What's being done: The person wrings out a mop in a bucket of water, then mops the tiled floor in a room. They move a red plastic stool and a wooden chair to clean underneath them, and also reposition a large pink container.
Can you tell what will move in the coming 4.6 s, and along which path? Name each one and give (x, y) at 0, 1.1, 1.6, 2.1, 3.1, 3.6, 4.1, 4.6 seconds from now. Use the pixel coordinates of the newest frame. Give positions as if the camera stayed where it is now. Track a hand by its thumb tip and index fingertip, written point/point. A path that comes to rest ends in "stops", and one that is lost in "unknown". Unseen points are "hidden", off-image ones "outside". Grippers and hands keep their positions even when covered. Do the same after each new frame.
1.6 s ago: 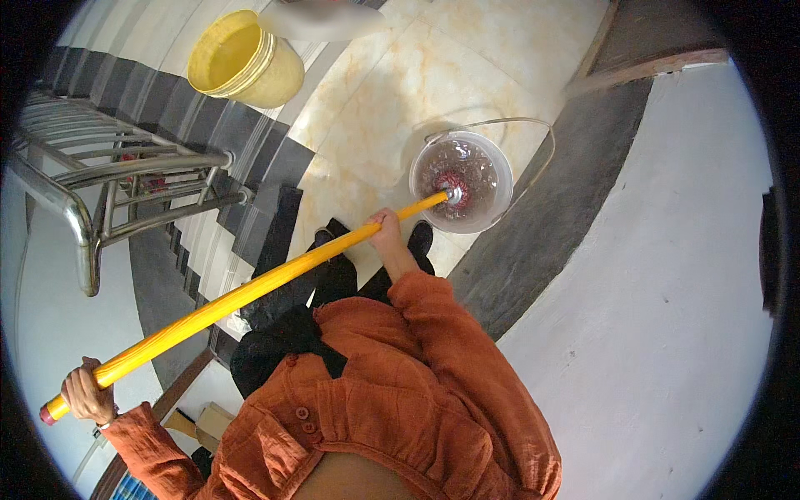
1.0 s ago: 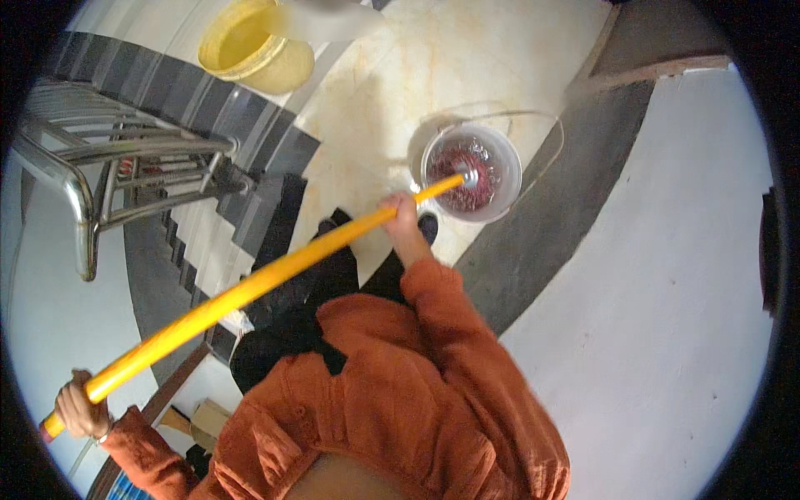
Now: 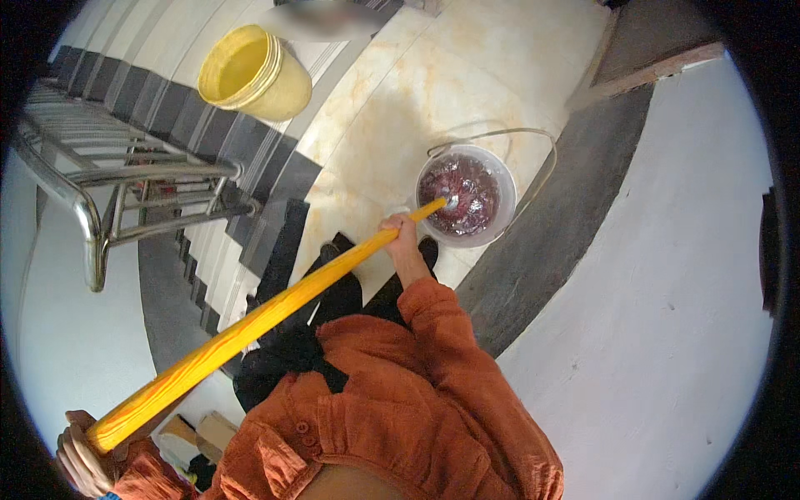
string mop with yellow handle: (356, 254) (304, 271) (331, 267) (308, 267) (306, 268) (306, 251) stops
left hand: (81, 408)/(72, 411) (224, 318)/(216, 306) (290, 298)/(284, 285) (253, 312)/(248, 303) (226, 304)/(221, 296) (224, 284)/(213, 277) (258, 285)/(250, 276) (266, 283)/(268, 280)
right hand: (395, 210)/(400, 218) (333, 234)/(336, 241) (321, 253)/(310, 264) (453, 224)/(454, 231) (419, 187)/(416, 186) (465, 177)/(466, 177) (486, 173)/(490, 169) (475, 176)/(478, 167)

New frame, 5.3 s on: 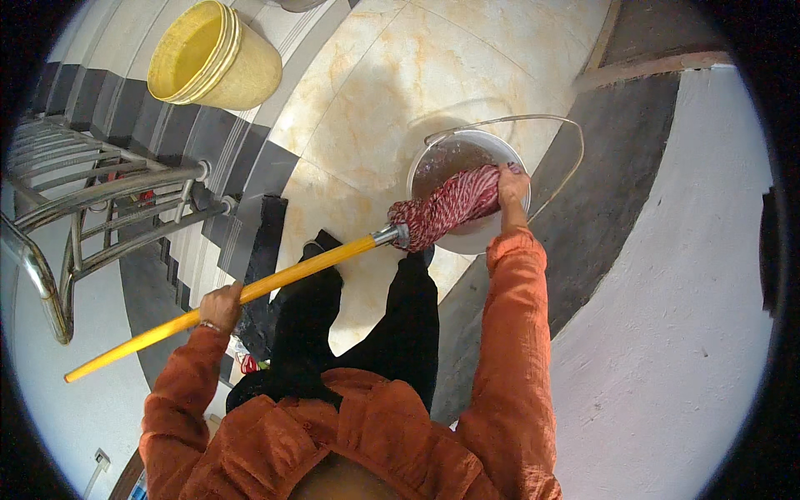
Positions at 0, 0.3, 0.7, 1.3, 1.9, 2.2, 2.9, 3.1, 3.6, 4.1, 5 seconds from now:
string mop with yellow handle: (294, 274) (305, 270) (321, 280) (312, 269) (326, 284) (320, 283) (316, 267) (315, 270) (306, 263) (315, 270) (304, 263)
left hand: (239, 297)/(238, 293) (271, 299)/(260, 287) (292, 319)/(288, 314) (271, 284)/(271, 279) (311, 316)/(311, 320) (290, 305)/(292, 294) (287, 281)/(287, 278) (289, 285)/(289, 280) (281, 282)/(275, 275) (301, 296)/(295, 294) (284, 280)/(284, 273)
right hand: (501, 168)/(509, 168) (502, 169)/(513, 171) (508, 169)/(508, 168) (449, 169)/(454, 167) (475, 172)/(480, 170) (479, 196)/(484, 197) (450, 198)/(457, 196) (453, 193)/(461, 191) (474, 207)/(478, 208) (474, 209)/(473, 214) (436, 183)/(441, 181)

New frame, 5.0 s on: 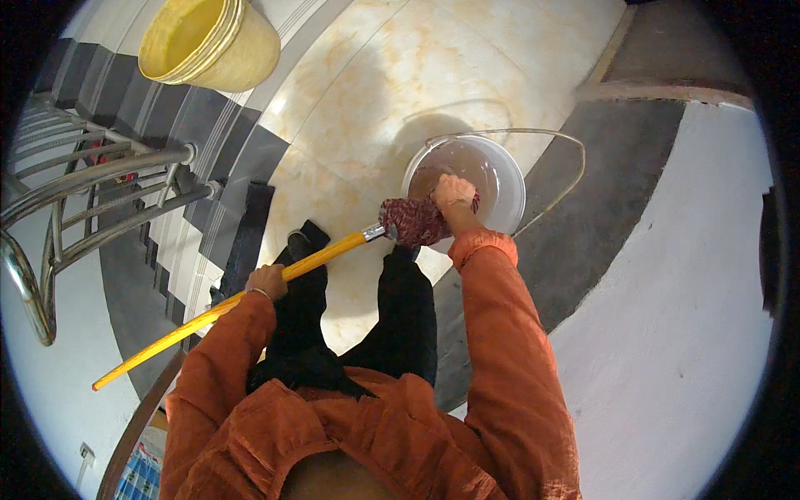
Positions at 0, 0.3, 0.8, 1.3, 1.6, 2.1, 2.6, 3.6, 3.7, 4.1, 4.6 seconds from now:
string mop with yellow handle: (304, 265) (313, 266) (313, 273) (317, 281) (310, 265) (312, 248) (321, 254) stops
left hand: (282, 282)/(281, 274) (292, 283)/(290, 275) (295, 293)/(289, 287) (301, 297)/(300, 288) (290, 276)/(291, 268) (293, 263)/(294, 253) (303, 267)/(305, 260) stops
right hand: (441, 188)/(445, 186) (445, 179)/(448, 181) (481, 216)/(477, 225) (478, 224)/(476, 232) (451, 221)/(460, 224) (442, 198)/(450, 204) (455, 188)/(463, 185) (446, 183)/(454, 181) (447, 185)/(456, 185) (451, 188)/(458, 187) (461, 190)/(468, 193)

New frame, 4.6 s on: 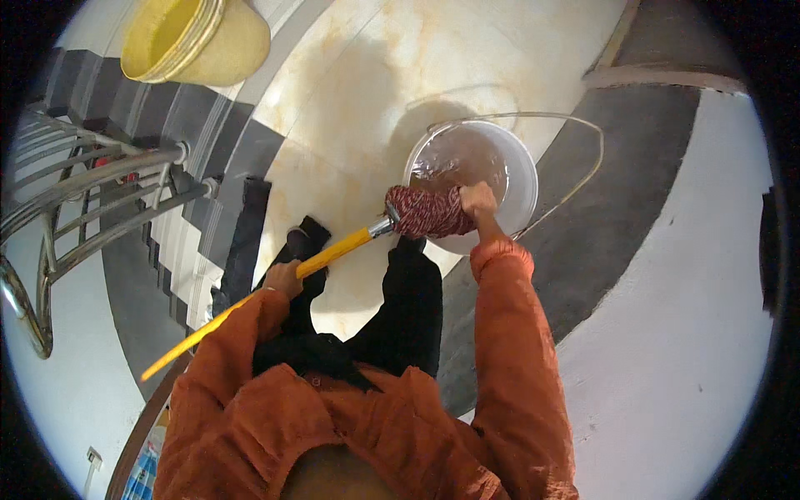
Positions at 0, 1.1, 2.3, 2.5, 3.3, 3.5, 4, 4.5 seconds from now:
string mop with yellow handle: (316, 261) (206, 434) (168, 431) (175, 436) (200, 456) (220, 457) (258, 462) (239, 492)
left hand: (297, 275)/(299, 267) (205, 488)/(206, 484) (185, 454)/(184, 453) (191, 454)/(190, 453) (205, 460)/(207, 465) (227, 463)/(229, 467) (260, 468)/(269, 466) (243, 495)/(243, 494)
right hand: (469, 184)/(477, 188) (429, 270)/(432, 257) (304, 342)/(311, 338) (246, 334)/(254, 330) (137, 296)/(136, 287) (124, 319)/(128, 313) (130, 367)/(134, 363) outside

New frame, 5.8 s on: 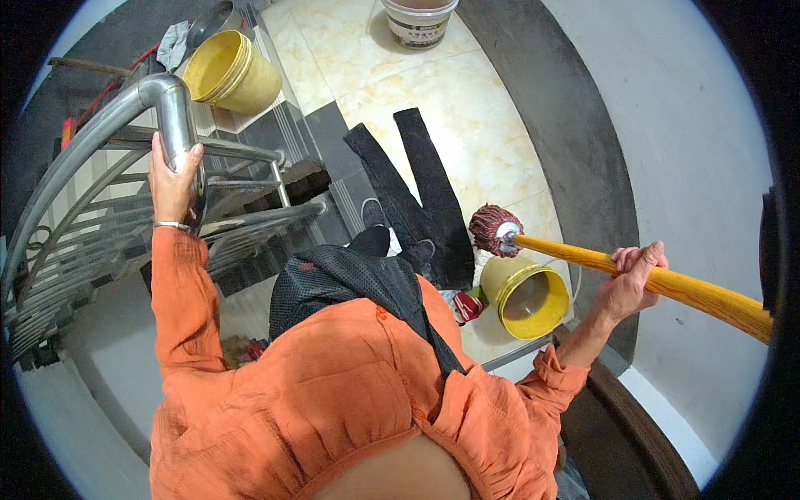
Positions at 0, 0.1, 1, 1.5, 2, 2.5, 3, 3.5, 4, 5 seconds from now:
string mop with yellow handle: (594, 260) (592, 262) (596, 217) (592, 203) (591, 201) (582, 209) (576, 306) (541, 440) (536, 475) outside
left hand: (197, 148)/(159, 131) (193, 147)/(167, 132) (180, 156)/(162, 130) (174, 161)/(156, 131) (174, 159)/(161, 130) (177, 148)/(167, 124) (178, 134)/(176, 127) (175, 115)/(183, 123) (266, 61)/(253, 34) (589, 371)/(589, 363)
right hand: (654, 245)/(645, 253) (655, 246)/(646, 254) (660, 186)/(645, 200) (659, 182)/(646, 193) (664, 176)/(651, 188) (664, 191)/(649, 204) (644, 313)/(625, 323) (581, 455)/(570, 456) (557, 491)/(549, 492) outside

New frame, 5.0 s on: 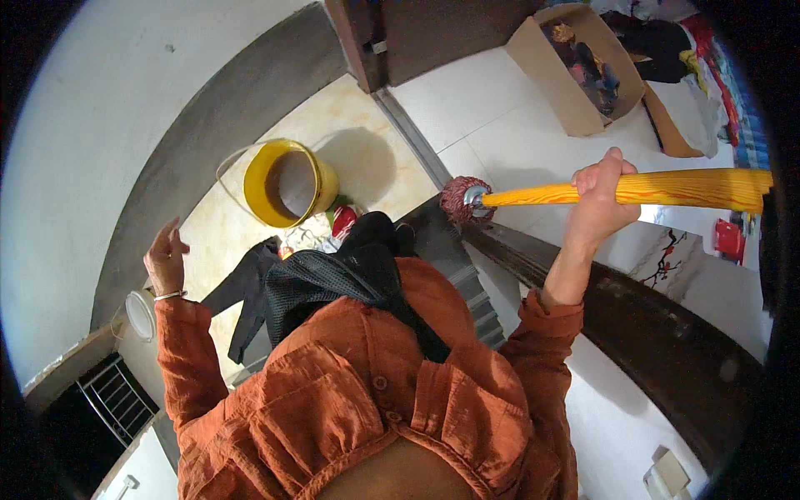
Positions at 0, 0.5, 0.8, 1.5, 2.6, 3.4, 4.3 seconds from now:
string mop with yellow handle: (560, 194) (638, 139) (647, 133) (685, 134) (677, 264) (685, 287) (706, 284)
left hand: (178, 228)/(179, 226) (371, 1)/outside (611, 19)/(609, 22) unknown
right hand: (616, 150)/(601, 167) (666, 124)/(658, 130) (672, 124)/(666, 128) (684, 122)/(682, 126) (676, 255)/(675, 254) (684, 278)/(683, 281) (705, 277)/(705, 278)

